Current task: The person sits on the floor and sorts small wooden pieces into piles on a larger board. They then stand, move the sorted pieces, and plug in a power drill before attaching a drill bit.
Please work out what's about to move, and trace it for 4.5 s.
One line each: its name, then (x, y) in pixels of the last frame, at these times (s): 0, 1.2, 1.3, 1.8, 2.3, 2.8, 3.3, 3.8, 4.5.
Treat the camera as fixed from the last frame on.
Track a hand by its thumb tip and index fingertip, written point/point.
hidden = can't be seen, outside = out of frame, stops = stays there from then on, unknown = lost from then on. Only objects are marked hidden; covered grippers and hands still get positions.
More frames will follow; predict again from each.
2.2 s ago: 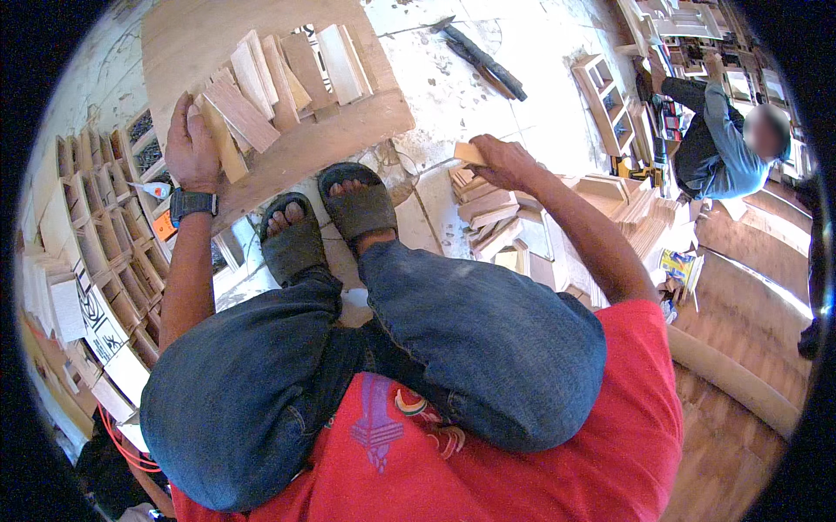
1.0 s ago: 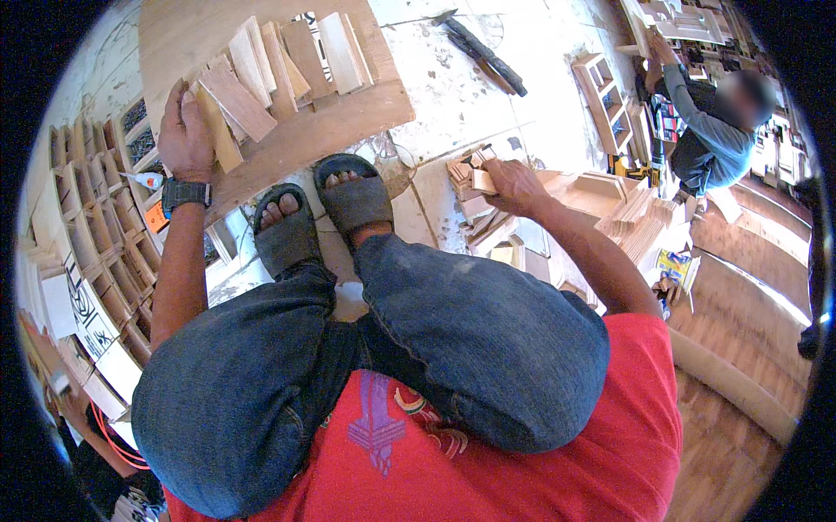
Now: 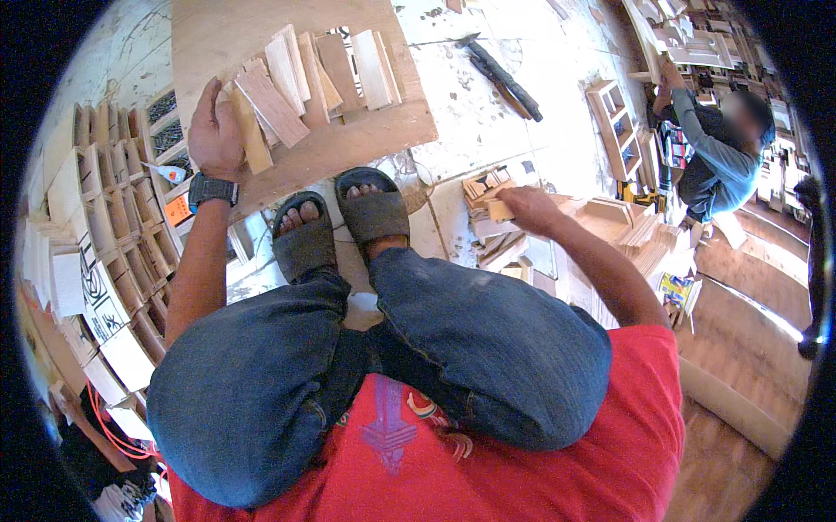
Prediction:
handful of plywood strips: (499, 205) (348, 60) stops
handful of plywood strips: hidden hidden hidden (483, 195) (499, 157) (486, 181) (489, 186) (484, 181) (484, 190)
right hand: (509, 212)/(504, 199) (423, 53)/(435, 35) (476, 79)/(479, 62) (498, 207)/(488, 190) (498, 171)/(503, 157) (497, 202)/(487, 175) (501, 203)/(499, 181) (489, 200)/(488, 177) (493, 210)/(486, 183)

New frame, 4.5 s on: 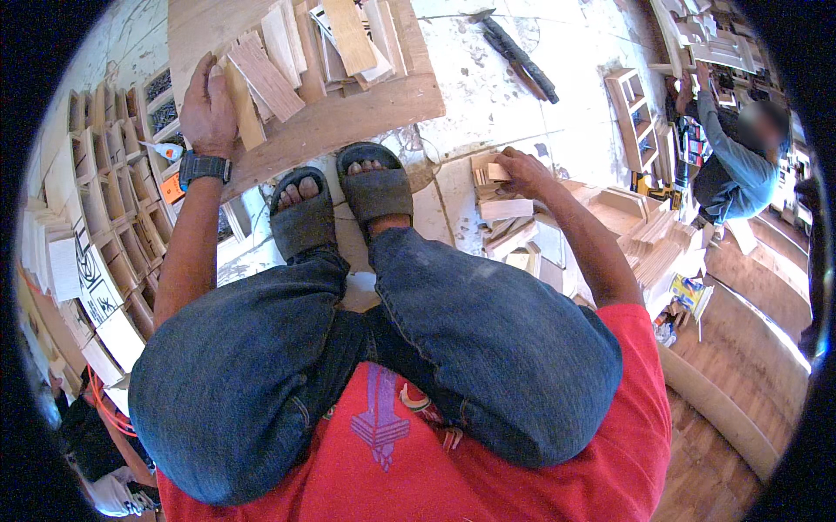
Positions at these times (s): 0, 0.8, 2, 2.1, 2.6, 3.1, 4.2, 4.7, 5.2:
handful of plywood strips: (494, 171) (484, 108) (279, 52) stops
handful of pale wooden strips: hidden hidden hidden hidden (492, 193) (504, 163) (497, 201) (501, 190) (493, 165)
left hand: (217, 71)/(211, 55) (220, 75)/(211, 58) (237, 75)/(222, 50) (248, 70)/(224, 49) (238, 73)/(219, 50) (235, 72)/(222, 52) unknown
right hand: (502, 193)/(496, 164) (489, 127)/(497, 107) (339, 40)/outside (462, 52)/(470, 31) (503, 209)/(492, 180) (499, 181)/(505, 159) (513, 211)/(500, 187) (519, 204)/(509, 186) (506, 179)/(495, 155)

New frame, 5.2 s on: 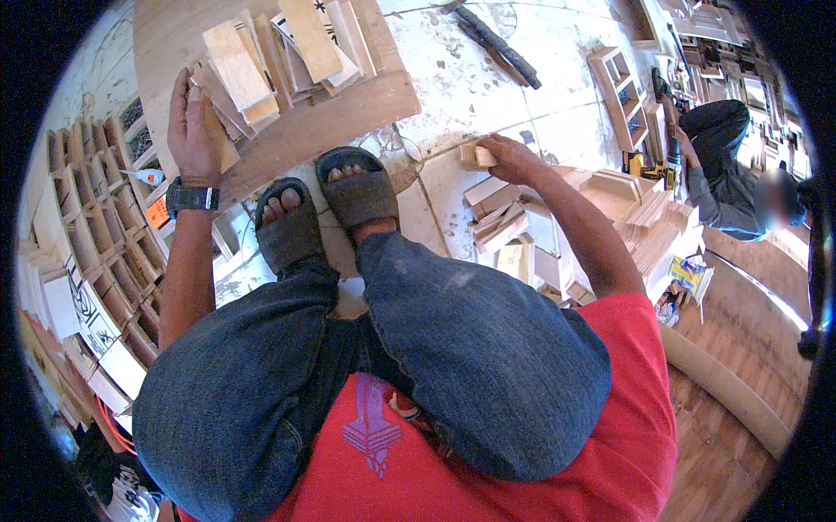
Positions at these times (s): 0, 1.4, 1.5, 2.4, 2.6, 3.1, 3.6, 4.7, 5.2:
handful of pale wooden strips: (478, 157) (485, 189) (486, 188) (192, 116) stops
small stack of wooden strips: hidden hidden hidden hidden hidden (494, 221) (494, 218) (485, 189) (477, 187)
left hand: (198, 92)/(185, 70) (202, 90)/(189, 72) (203, 91)/(191, 73) (157, 104)/(169, 77) (206, 95)/(174, 82) (174, 110)/(167, 94) stops
right hand: (493, 170)/(480, 146) (500, 201)/(481, 179) (499, 202)/(484, 179) (239, 53)/(284, 17) (432, 59)/(443, 38) (487, 258)/(506, 265) (488, 225)/(497, 236) (480, 194)/(496, 202) (485, 190)/(492, 195)

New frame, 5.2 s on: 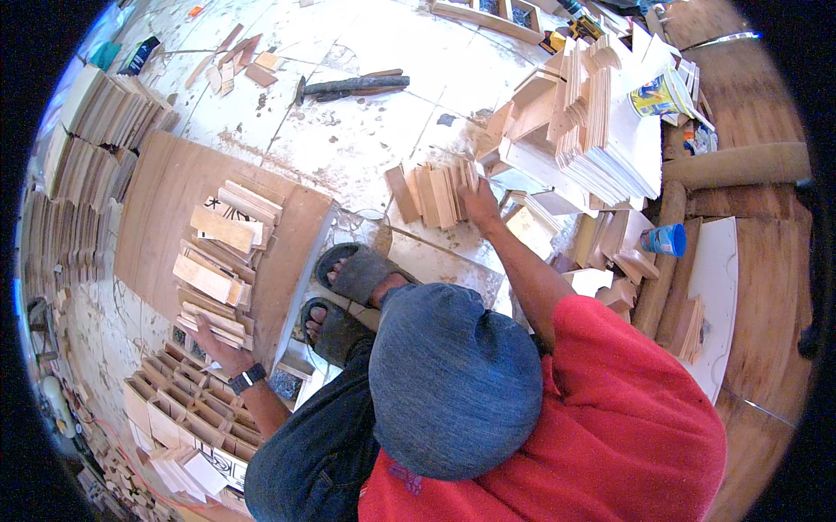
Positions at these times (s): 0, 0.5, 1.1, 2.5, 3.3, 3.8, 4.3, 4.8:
small stack of wooden strips: (451, 191) (448, 190) (433, 189) (416, 192) (426, 188) (411, 192) (417, 193) (398, 178)
right hand: (459, 186)/(472, 183) (454, 190)/(469, 189) (430, 197)/(456, 192) (416, 201)/(439, 181) (433, 190)/(457, 169) (417, 197)/(437, 171) (416, 166)/(441, 169) (394, 199)/(413, 157)

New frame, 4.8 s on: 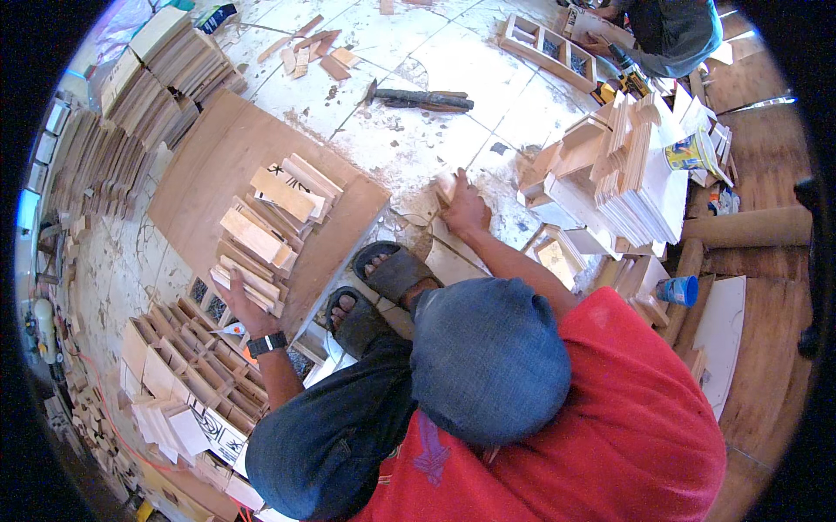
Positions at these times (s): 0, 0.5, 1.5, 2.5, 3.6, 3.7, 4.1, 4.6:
small stack of wooden strips: (447, 192) (448, 187) (443, 192) (241, 229) (311, 237) (310, 243) (279, 232) (278, 153)
left hand: (236, 272)/(217, 261) (237, 272)/(220, 262) (238, 269)/(222, 259) (213, 272)/(210, 260) (230, 257)/(214, 255) stops
right hand: (440, 211)/(464, 176) (445, 193)/(473, 183) (446, 214)/(461, 187) (237, 249)/(248, 198) (348, 245)/(331, 226) (341, 250)/(325, 229) (305, 227)/(285, 194) (272, 187)/(305, 181)

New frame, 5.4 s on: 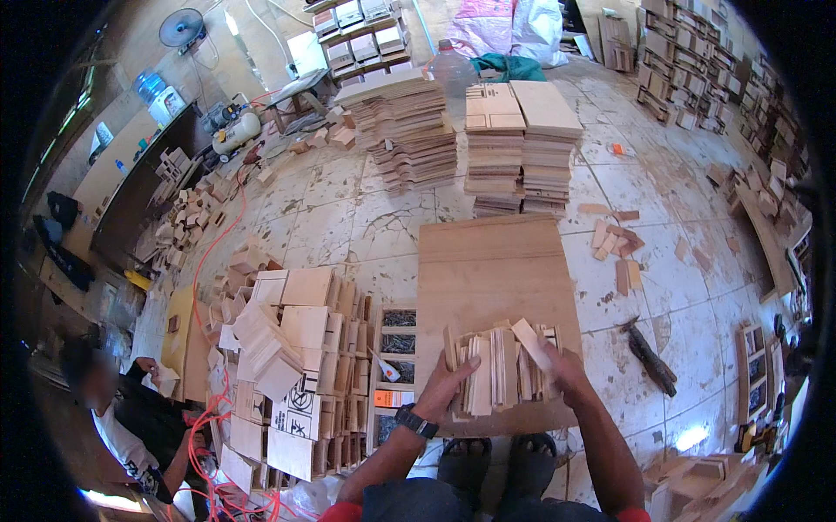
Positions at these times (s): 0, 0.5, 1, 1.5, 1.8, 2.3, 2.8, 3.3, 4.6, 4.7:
large bundle of wooden slats: (499, 367) (503, 371) (507, 379) (508, 380) (561, 398) (756, 342) outside (242, 63) (286, 14) (285, 15)
left hand: (475, 358)/(468, 347) (472, 369)/(478, 363) (467, 377)/(476, 374) (477, 375)/(469, 365) (526, 400)/(513, 368) unknown
right hand: (542, 342)/(540, 360) (539, 355)/(528, 355) (552, 364)/(538, 360) (554, 356)/(538, 361) (632, 372)/(601, 390) unknown

